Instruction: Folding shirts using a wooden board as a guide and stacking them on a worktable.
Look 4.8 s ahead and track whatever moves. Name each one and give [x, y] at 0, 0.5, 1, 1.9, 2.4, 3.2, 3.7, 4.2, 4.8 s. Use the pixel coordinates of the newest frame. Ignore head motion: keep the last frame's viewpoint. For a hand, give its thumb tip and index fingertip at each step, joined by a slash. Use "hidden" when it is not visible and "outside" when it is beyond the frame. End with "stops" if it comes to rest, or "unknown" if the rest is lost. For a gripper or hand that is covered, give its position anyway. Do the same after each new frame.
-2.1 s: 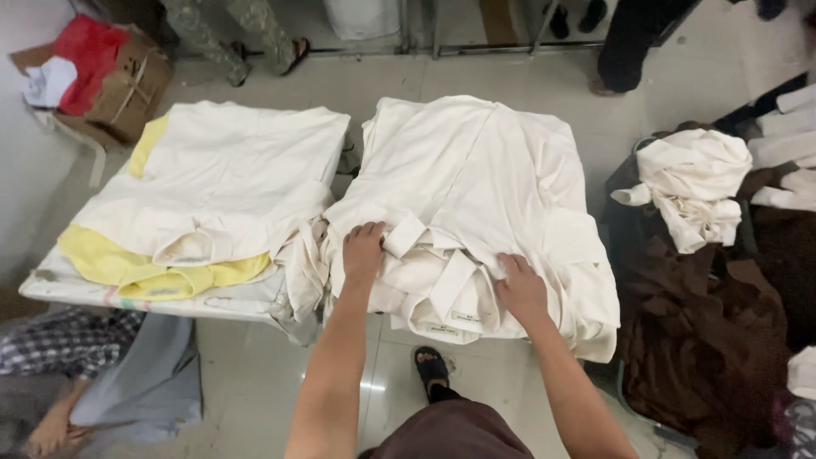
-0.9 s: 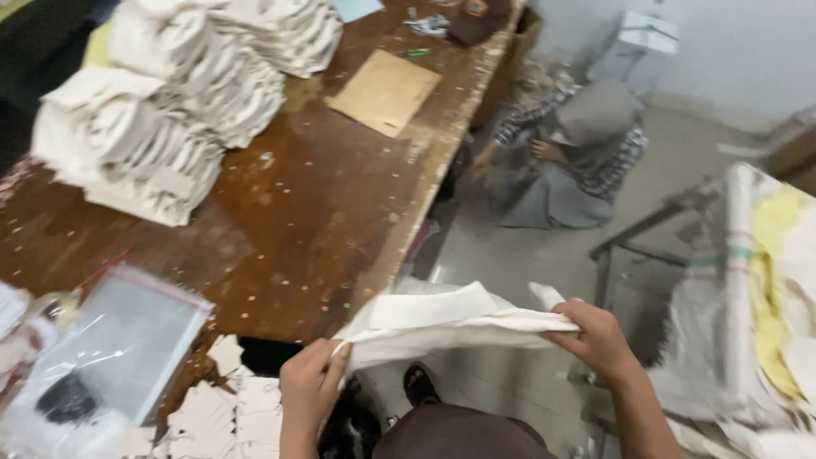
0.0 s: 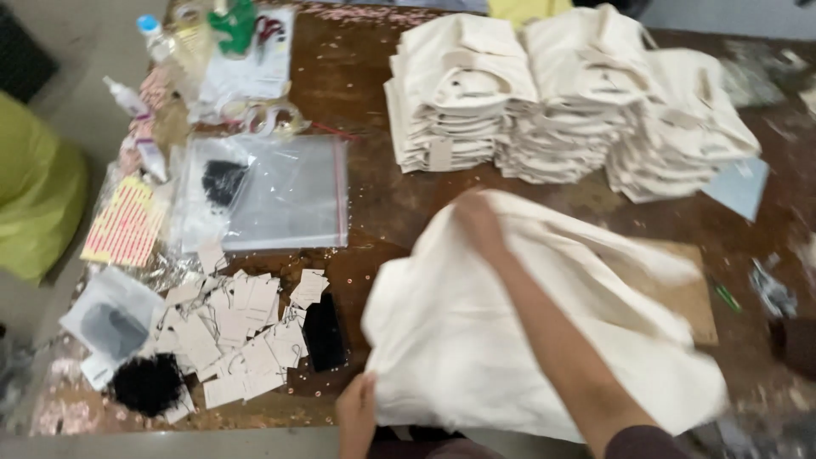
cream collared shirt: [523, 325] [481, 300] [493, 310] [494, 303] [505, 297] [517, 283] stops
wooden folding board: [676, 291] [676, 291] [676, 291] [676, 291] [669, 289] [517, 288] [419, 295] [409, 285] [409, 285]
left hand: [373, 379]/[377, 381] [410, 293]/[412, 275] [429, 243]/[421, 221] [455, 228]/[441, 210] [465, 262]/[454, 243] [405, 363]/[407, 351] [375, 345]/[362, 332] [430, 436]/[411, 424] [458, 386]/[428, 365]
right hand: [463, 212]/[458, 202] [526, 281]/[539, 265] [528, 253]/[546, 239] [563, 245]/[569, 226] [700, 284]/[730, 301] [584, 308]/[589, 309] [471, 335]/[482, 308] [654, 422]/[664, 421] [636, 371]/[632, 367]

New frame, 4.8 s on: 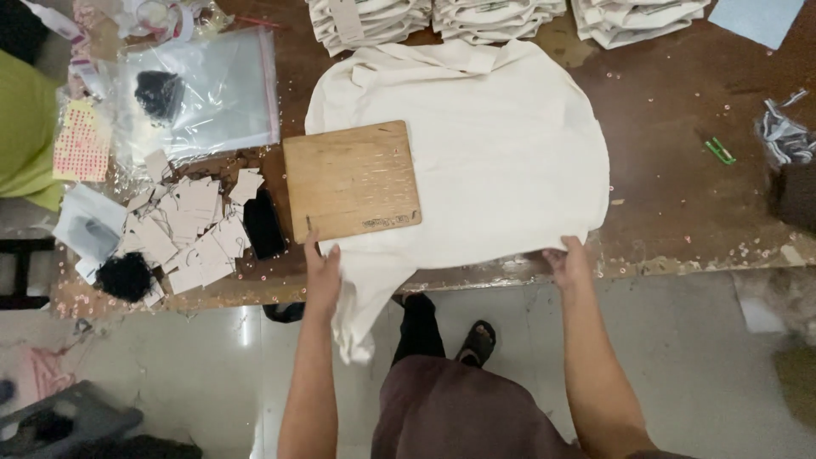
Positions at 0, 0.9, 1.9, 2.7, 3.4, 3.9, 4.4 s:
cream collared shirt: [459, 159] [456, 136] [449, 156] [460, 181] [452, 159] [461, 175] [447, 183]
left hand: [334, 245]/[314, 230] [371, 205]/[369, 212] [334, 84]/[310, 74] [344, 183]/[340, 170] [368, 163]/[382, 165] [354, 178]/[341, 163] [432, 148]/[414, 125]
right hand: [563, 231]/[569, 230] [425, 223]/[428, 183] [506, 46]/[499, 34] [491, 92]/[499, 88] [441, 206]/[446, 212] [352, 140]/[353, 125] [581, 124]/[592, 101]

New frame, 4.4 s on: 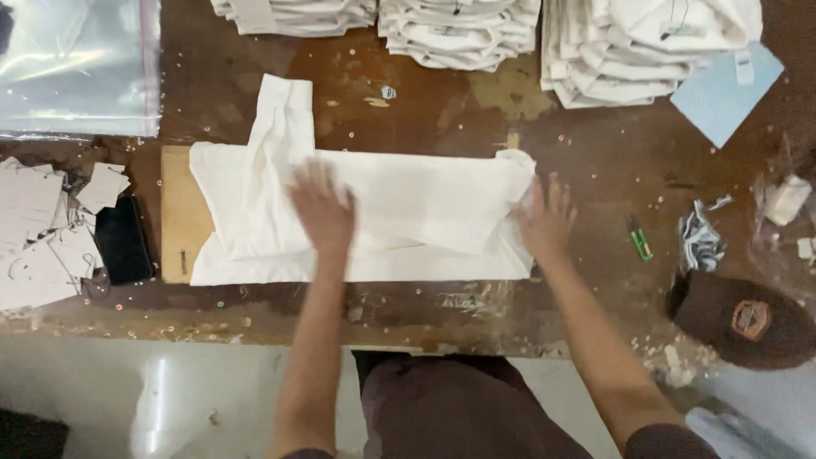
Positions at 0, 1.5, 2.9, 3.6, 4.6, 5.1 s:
cream collared shirt: [370, 214] [345, 202] [237, 209] [282, 235] [271, 237] [247, 249]
wooden folding board: [182, 214] [182, 214] [252, 187] [515, 165] stops
left hand: [346, 193]/[325, 166] [449, 262]/[449, 256] [179, 283]/[181, 287] [280, 312]/[269, 311] [264, 302]/[270, 309] [230, 310]/[230, 318]
right hand: [515, 202]/[532, 177] [462, 158]/[456, 145] [226, 154]/[235, 136] [372, 266]/[372, 271] [185, 210]/[168, 200] [107, 188]/[93, 173]

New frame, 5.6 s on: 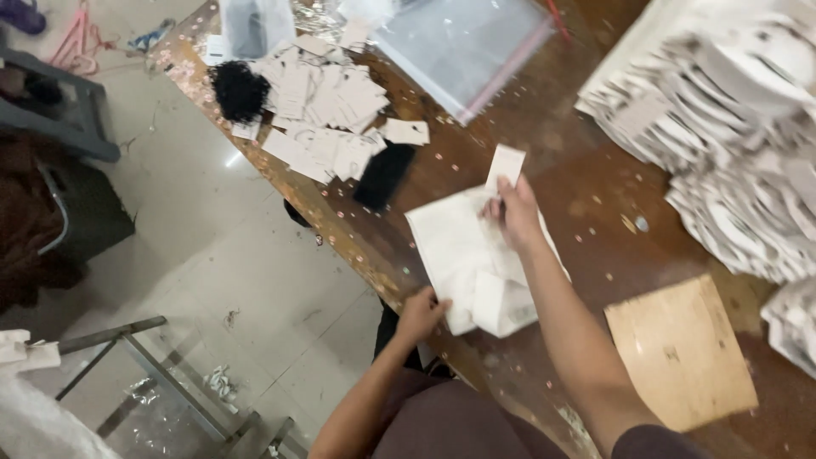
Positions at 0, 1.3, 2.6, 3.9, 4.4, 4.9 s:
cream collared shirt: [478, 261] [506, 269] [504, 267] stops
paper hang tag: [505, 168] [566, 402] [572, 362] [574, 398] [574, 407] [567, 402]
left hand: [446, 302]/[440, 299] [539, 370]/[530, 365] [510, 296]/[510, 295] [528, 335]/[534, 314] [527, 330]/[525, 306] [472, 313]/[438, 308]
right hand: [501, 178]/[499, 182] [659, 369]/[656, 377] [528, 354]/[525, 344] [529, 328]/[529, 321] [523, 329]/[521, 321] [520, 347]/[522, 342]

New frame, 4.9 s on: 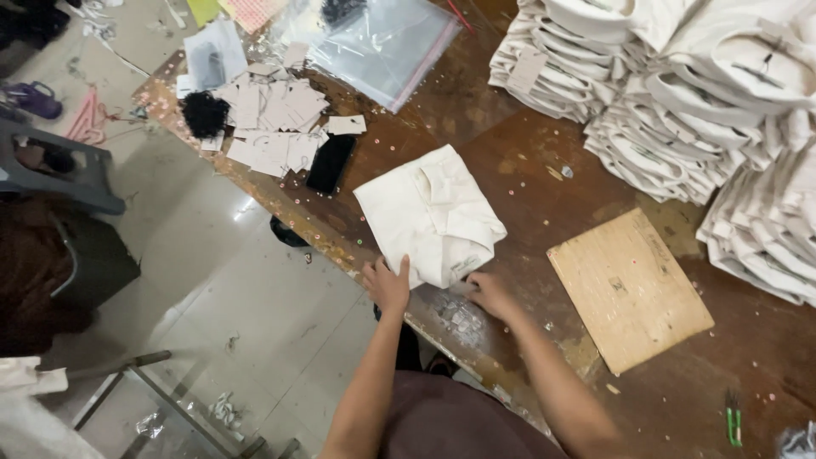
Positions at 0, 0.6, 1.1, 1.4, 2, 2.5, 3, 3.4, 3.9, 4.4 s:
cream collared shirt: [428, 214] [434, 187] outside outside stops
cream collared shirt: hidden hidden hidden hidden outside outside outside outside [180, 302] [433, 361]
paper hang tag: [464, 287] outside outside outside hidden hidden hidden hidden hidden hidden
left hand: [404, 254]/[379, 259] [436, 200]/[416, 187] outside outside [328, 303]/[325, 290] outside outside outside outside [305, 374]/[306, 370]
right hand: [464, 291]/[467, 286] [456, 171]/[462, 166] outside outside [344, 322]/[323, 296] [101, 430]/[87, 428] outside outside [265, 326]/[267, 316] outside/[509, 455]

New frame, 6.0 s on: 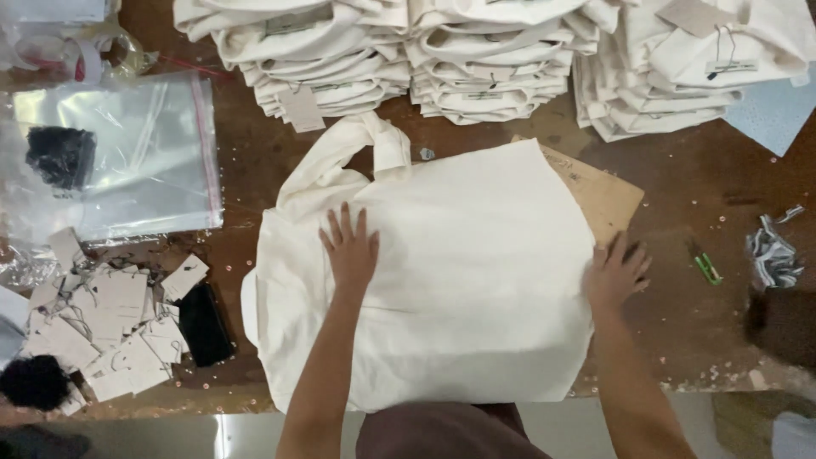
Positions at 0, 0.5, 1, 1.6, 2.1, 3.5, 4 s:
cream collared shirt: [427, 280] [430, 288] [434, 276] [442, 278] [442, 278] [443, 260] [426, 278]
wooden folding board: [597, 198] [605, 218] [656, 251] [244, 352] [232, 372] stops
left hand: [377, 233]/[364, 211] [518, 304]/[528, 287] [322, 350]/[316, 330] [235, 360]/[231, 348] [212, 387]/[197, 375] [260, 410]/[225, 396] [292, 394]/[301, 368]
right hand: [603, 247]/[624, 235] [607, 210]/[627, 212] [682, 250]/[688, 249] [316, 284]/[318, 260] [583, 420]/[588, 419] [501, 356]/[519, 345] [371, 277]/[435, 250]

